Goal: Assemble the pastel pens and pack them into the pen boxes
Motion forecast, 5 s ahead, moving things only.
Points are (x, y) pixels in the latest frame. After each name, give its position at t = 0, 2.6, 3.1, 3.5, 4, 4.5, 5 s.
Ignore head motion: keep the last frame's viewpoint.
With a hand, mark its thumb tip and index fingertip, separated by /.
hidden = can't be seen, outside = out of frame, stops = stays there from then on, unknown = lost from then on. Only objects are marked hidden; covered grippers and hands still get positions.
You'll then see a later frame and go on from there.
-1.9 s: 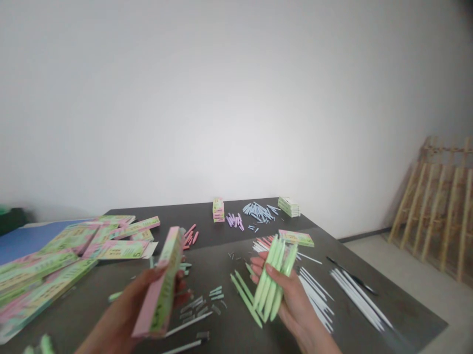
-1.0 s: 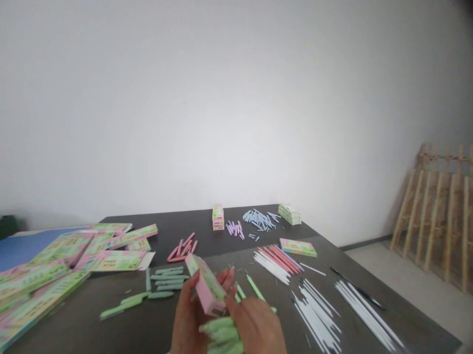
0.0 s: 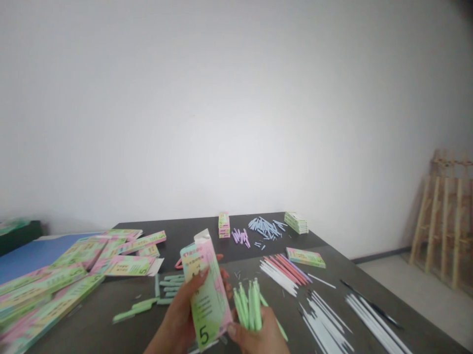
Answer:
pink and green pen box: (206, 293) outside outside outside hidden hidden hidden
pink and green pen box: hidden (21, 307) (39, 298) (144, 285) (215, 286) (206, 308) (211, 308)
bunch of pastel green pens: hidden hidden hidden (267, 294) (240, 308) (239, 327) (238, 348)
left hand: (216, 273)/(221, 263) outside (59, 283)/(56, 276) (149, 259)/(154, 256) (216, 278)/(218, 282) (185, 272)/(194, 261) (194, 274)/(198, 266)

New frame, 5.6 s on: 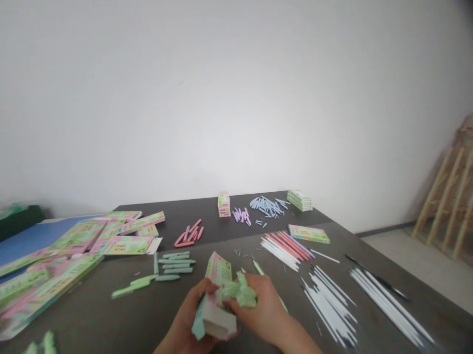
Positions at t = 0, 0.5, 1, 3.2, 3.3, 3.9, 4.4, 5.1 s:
pink and green pen box: (217, 293) (206, 287) (217, 285) (208, 276) (205, 276) (202, 274) (201, 276) (210, 271)
bunch of pastel green pens: (239, 291) (236, 295) (239, 284) (206, 308) (204, 309) (204, 306) (203, 308) (198, 335)
left hand: (219, 286)/(225, 282) (211, 275)/(209, 278) (222, 278)/(228, 284) (212, 272)/(225, 274) (212, 270)/(222, 275) (204, 269)/(211, 277) (204, 268)/(210, 280) (217, 275)/(229, 292)
right hand: (227, 303)/(230, 305) (218, 314)/(219, 292) (224, 299)/(222, 290) outside outside/(192, 353) outside outside outside

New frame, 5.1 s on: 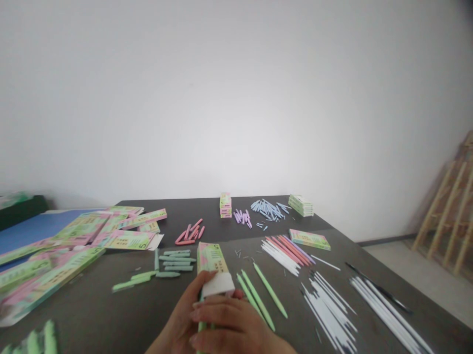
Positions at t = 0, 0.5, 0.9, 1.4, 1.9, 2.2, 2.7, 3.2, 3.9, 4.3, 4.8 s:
pink and green pen box: (214, 269) (210, 267) (208, 267) (212, 284) (226, 282) (227, 265) (176, 266) (176, 256) (178, 257) (173, 254) (184, 252)
bunch of pastel green pens: (204, 329) (206, 320) (214, 331) (253, 278) (260, 268) (261, 269) (275, 274) (271, 267) (264, 268) (261, 271) (260, 274)
left hand: (220, 274)/(231, 291) (219, 275)/(227, 282) (218, 265)/(212, 252) (220, 295)/(222, 286) (236, 295)/(243, 257) (231, 286)/(247, 261) (198, 266)/(222, 247) (199, 262)/(220, 250) (203, 261)/(216, 255) (203, 259)/(214, 254) (208, 271)/(224, 260)
right hand: outside/(190, 349) (201, 350)/(197, 348) (205, 344)/(204, 330) (236, 279)/(236, 273) (245, 273)/(242, 265) (242, 276)/(240, 266) (251, 272)/(248, 257) (254, 265)/(251, 257) (248, 262)/(243, 254) (241, 273)/(244, 274) (237, 272)/(237, 277)

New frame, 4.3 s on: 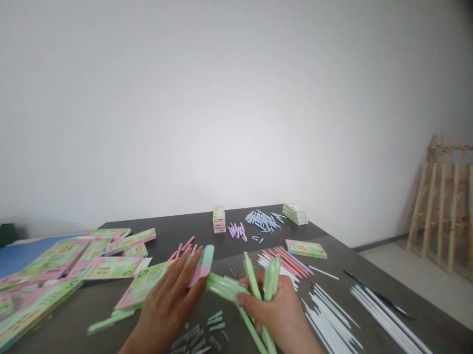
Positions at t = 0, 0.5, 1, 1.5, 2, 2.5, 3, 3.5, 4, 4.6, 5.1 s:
pink and green pen box: (160, 280) (172, 276) (171, 277) (172, 277) (172, 279) (174, 277) (180, 279) (189, 279) stops
bunch of pastel green pens: (256, 290) (255, 294) (252, 291) (243, 296) (246, 296) (246, 295) (257, 289) (267, 285) (273, 296) (264, 303) (257, 311)
left hand: (194, 283)/(206, 275) (200, 296)/(217, 281) (202, 293)/(218, 280) (200, 292)/(219, 277) (196, 291)/(214, 278) (202, 297)/(222, 281) (194, 295)/(218, 281) (191, 303)/(222, 284) (189, 304)/(219, 281) (187, 296)/(213, 274) (189, 303)/(220, 278)
right hand: (234, 294)/(238, 295) (230, 294)/(231, 300) (227, 292)/(228, 293) (218, 301)/(217, 300) (222, 299)/(219, 294) (224, 291)/(221, 310) (242, 273)/(238, 300) (254, 285)/(250, 284) (245, 297)/(245, 294) (240, 297)/(245, 273) (233, 303)/(230, 297)

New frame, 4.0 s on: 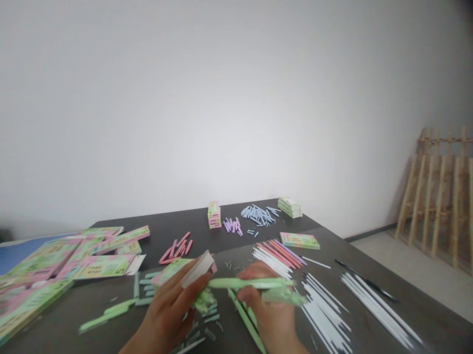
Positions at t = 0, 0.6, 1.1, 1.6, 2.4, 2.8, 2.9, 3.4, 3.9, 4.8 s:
bunch of pastel green pens: (262, 288) (254, 295) (248, 303) (245, 291) (270, 273) (258, 297) (243, 296) (257, 298) (250, 271) (257, 281)
right hand: (234, 291)/(235, 287) (230, 290)/(236, 267) (223, 297)/(221, 291) (217, 293)/(220, 300) (262, 263)/(253, 263) (236, 290)/(233, 286) (228, 290)/(223, 284) (221, 296)/(222, 293) (249, 282)/(237, 273) (264, 288)/(261, 284)

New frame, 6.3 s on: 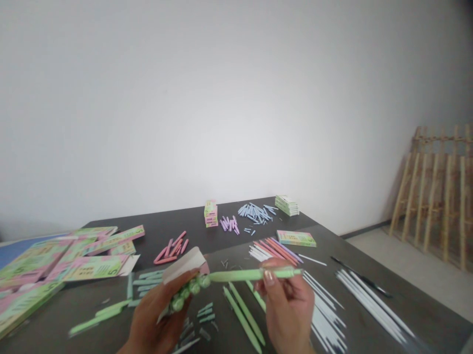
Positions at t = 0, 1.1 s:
right hand: (266, 273)/(262, 271) (254, 277)/(250, 277)

